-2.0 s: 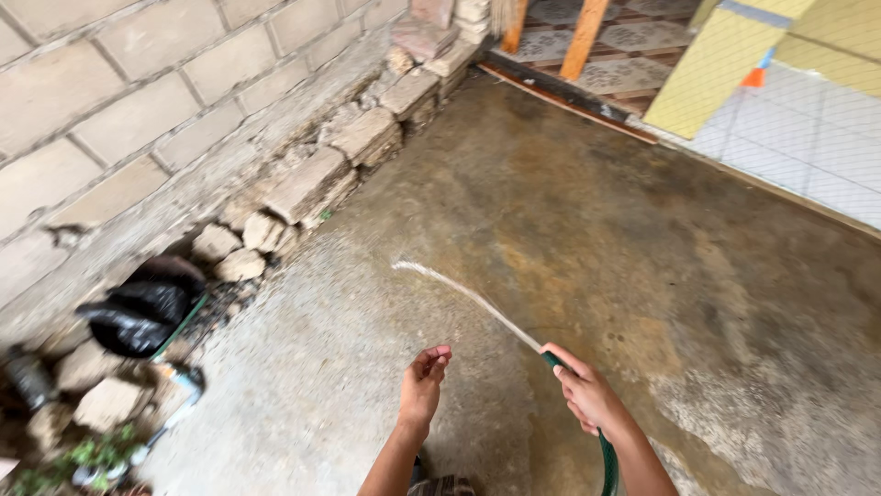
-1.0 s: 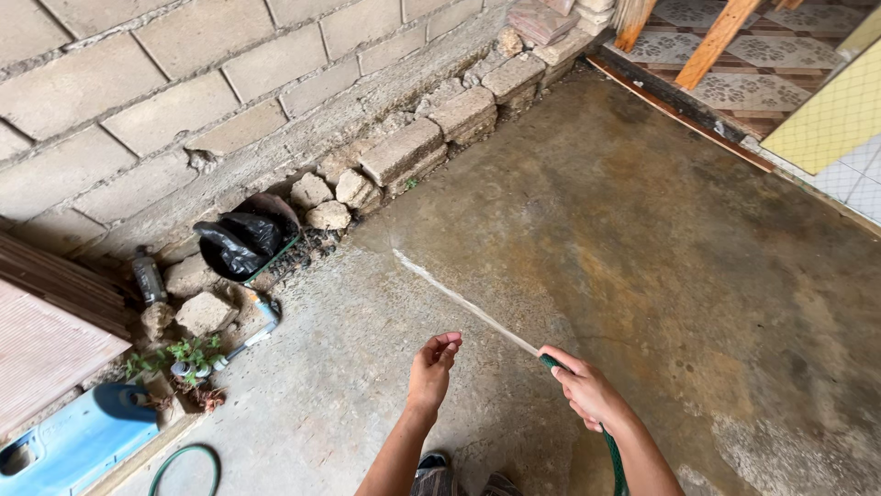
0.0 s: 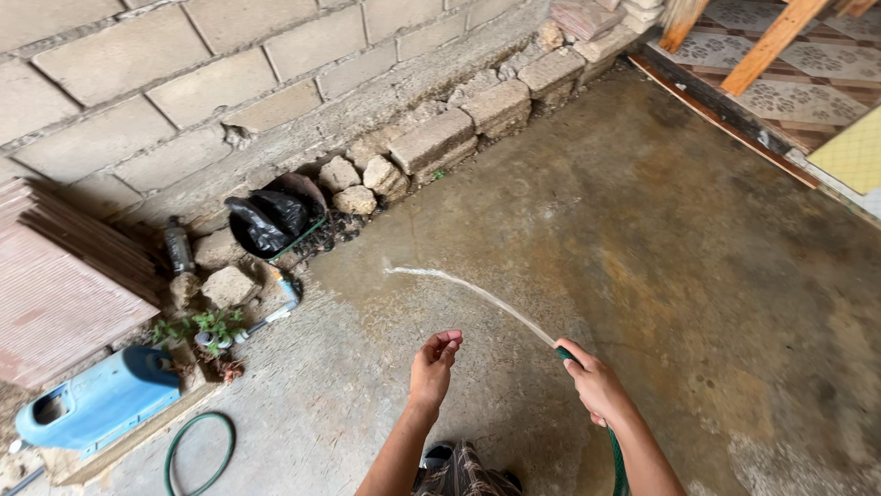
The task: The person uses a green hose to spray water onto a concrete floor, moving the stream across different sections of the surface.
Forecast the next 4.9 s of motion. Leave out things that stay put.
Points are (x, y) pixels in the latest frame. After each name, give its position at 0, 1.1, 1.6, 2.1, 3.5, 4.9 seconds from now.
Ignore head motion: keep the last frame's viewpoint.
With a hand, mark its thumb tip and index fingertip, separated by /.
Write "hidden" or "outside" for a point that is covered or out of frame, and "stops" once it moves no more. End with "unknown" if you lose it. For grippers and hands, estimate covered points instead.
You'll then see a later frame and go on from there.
green garden hose: (617, 455) outside (635, 464) outside outside outside
left hand: (452, 345)/(458, 337) (503, 353)/(510, 349) (519, 364)/(526, 360) (578, 415)/(590, 416) outside outside
right hand: (570, 362)/(559, 343) (631, 425)/(631, 401) (636, 471)/(628, 452) outside outside outside

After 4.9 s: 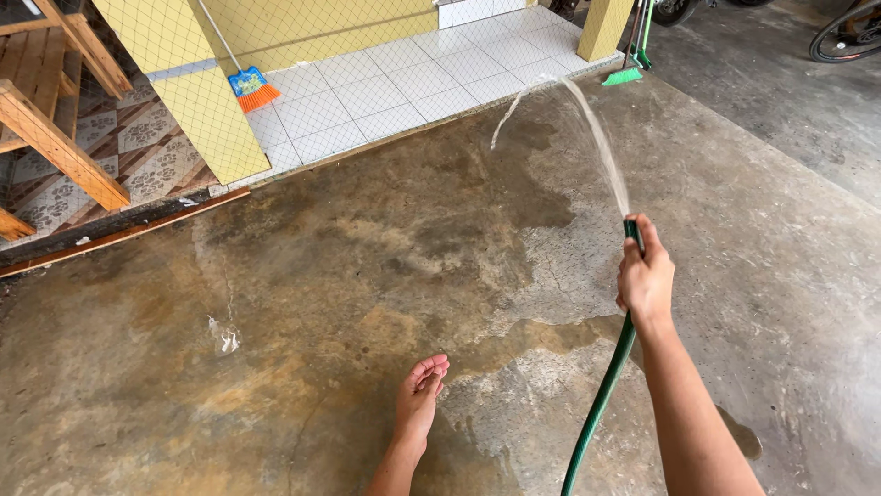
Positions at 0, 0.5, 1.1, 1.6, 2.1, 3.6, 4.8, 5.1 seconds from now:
green garden hose: (621, 353) (621, 341) (625, 303) (648, 269) (676, 268) (699, 396) (736, 440) (738, 432)
left hand: (440, 366)/(445, 359) (453, 355)/(459, 347) (462, 304)/(467, 299) (483, 284)/(488, 279) (511, 281)/(515, 276) (516, 326)/(519, 320) (566, 329)/(567, 323) (570, 329)/(572, 324)
right hand: (630, 240)/(632, 214) (620, 244)/(624, 220) (622, 199)/(623, 180) (643, 171)/(641, 154) (669, 185)/(665, 172) (657, 319)/(649, 308) (711, 361)/(699, 344) (732, 351)/(728, 332)

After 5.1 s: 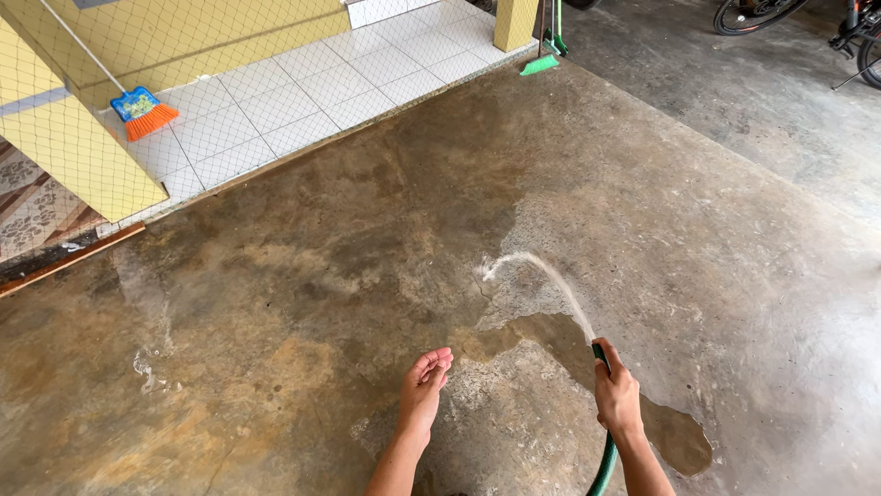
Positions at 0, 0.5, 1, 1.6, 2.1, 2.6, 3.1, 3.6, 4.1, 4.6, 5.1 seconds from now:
green garden hose: (610, 446) (598, 423) (589, 413) (585, 405) (585, 397) (594, 380) (597, 377) (598, 376) (602, 377) (620, 388) (613, 416)
right hand: (602, 363)/(601, 342) (604, 337)/(606, 316) (594, 326)/(596, 304) (592, 324)/(592, 303) (596, 313)/(598, 292) (613, 294)/(616, 275) (618, 292)/(619, 272) (618, 293)/(622, 272) (619, 288)/(624, 267) (632, 306)/(634, 284) (597, 331)/(597, 313)

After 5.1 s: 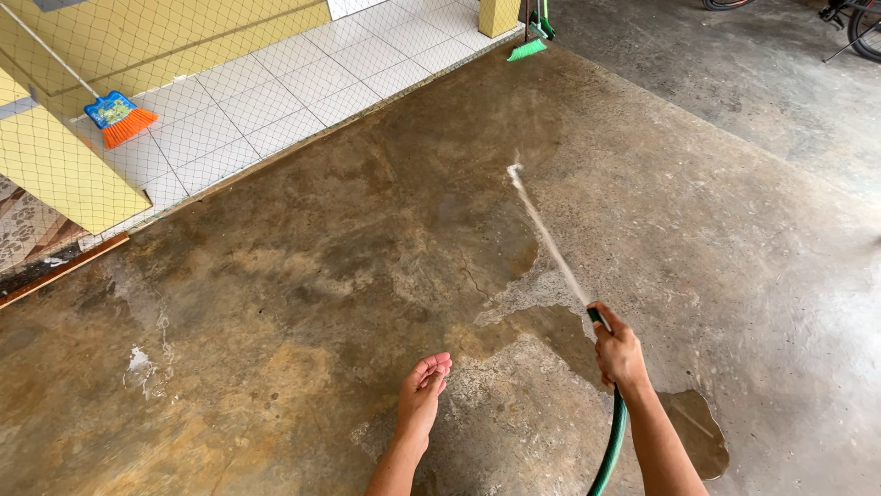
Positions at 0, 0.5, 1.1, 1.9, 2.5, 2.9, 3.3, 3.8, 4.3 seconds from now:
green garden hose: (619, 408) (622, 423) (619, 416) (631, 394) (635, 395) (635, 392) (624, 389) (618, 385) (634, 392)
left hand: (442, 365)/(448, 357) (444, 366)/(450, 358) (448, 368)/(454, 361) (448, 369)/(454, 362) (450, 368)/(457, 362) (452, 370)/(457, 362) (452, 365)/(460, 358) (481, 312)/(487, 305) (485, 315)/(492, 307)
right hand: (600, 324)/(599, 305) (601, 342)/(594, 323) (636, 331)/(637, 308) (663, 309)/(670, 286) (668, 306)/(674, 285) (663, 300)/(668, 279) (646, 295)/(651, 272) (632, 286)/(637, 261) (658, 295)/(670, 270)

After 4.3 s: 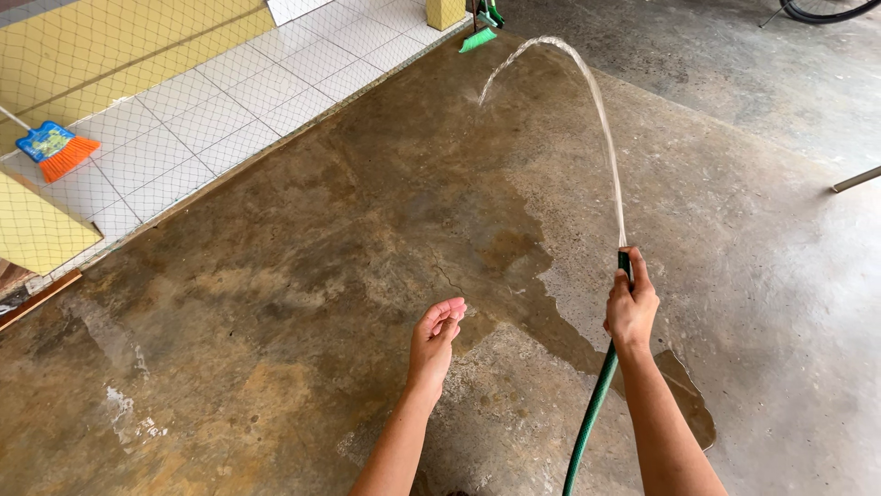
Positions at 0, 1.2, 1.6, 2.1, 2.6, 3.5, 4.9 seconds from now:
green garden hose: (607, 369) (585, 439) (610, 442) (615, 429) (627, 413) (663, 432) (571, 452)
left hand: (457, 310)/(463, 302) (452, 330)/(460, 321) (455, 333)/(464, 324) (459, 337)/(467, 328) (457, 340)/(465, 330) (471, 341)/(479, 332) (426, 366)/(432, 356)
right hand: (621, 272)/(630, 248) (566, 349)/(561, 328) (619, 356)/(620, 334) (638, 339)/(645, 316) (660, 322)/(667, 300) (699, 341)/(704, 318) (525, 367)/(516, 349)

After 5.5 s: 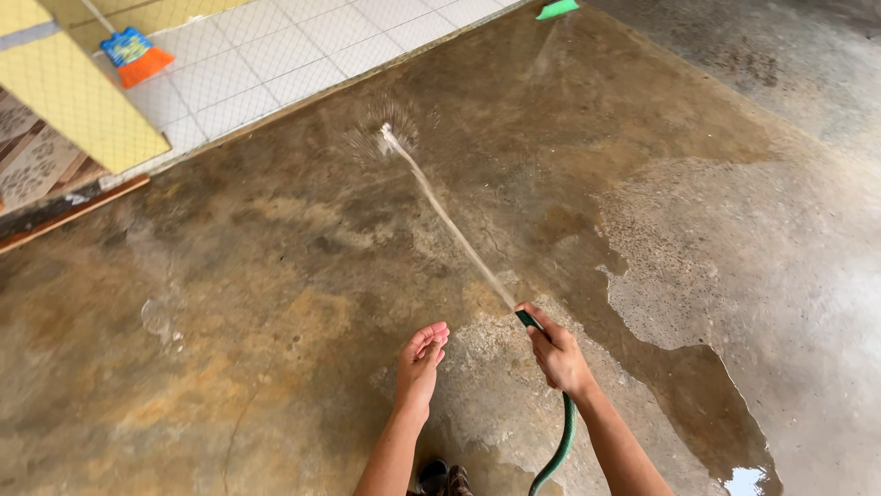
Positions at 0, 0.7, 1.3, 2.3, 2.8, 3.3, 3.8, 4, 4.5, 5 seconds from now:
green garden hose: (569, 411) (542, 411) (598, 435) outside outside outside outside outside outside outside
left hand: (438, 337)/(444, 326) (457, 393)/(461, 378) (461, 399)/(468, 388) (488, 415)/(499, 403) (530, 418)/(539, 407) (545, 413)/(553, 403) (541, 405)/(548, 396) (538, 404)/(547, 395) (542, 405)/(550, 396) (545, 407)/(552, 399)
right hand: (533, 329)/(522, 307) (550, 416)/(533, 397) (604, 445)/(594, 424) (674, 478)/(686, 451) (710, 494)/(716, 469) (718, 493)/(722, 467) (770, 449)/(787, 423) (789, 438)/(810, 410) (783, 442)/(798, 415) (744, 458)/(750, 437)

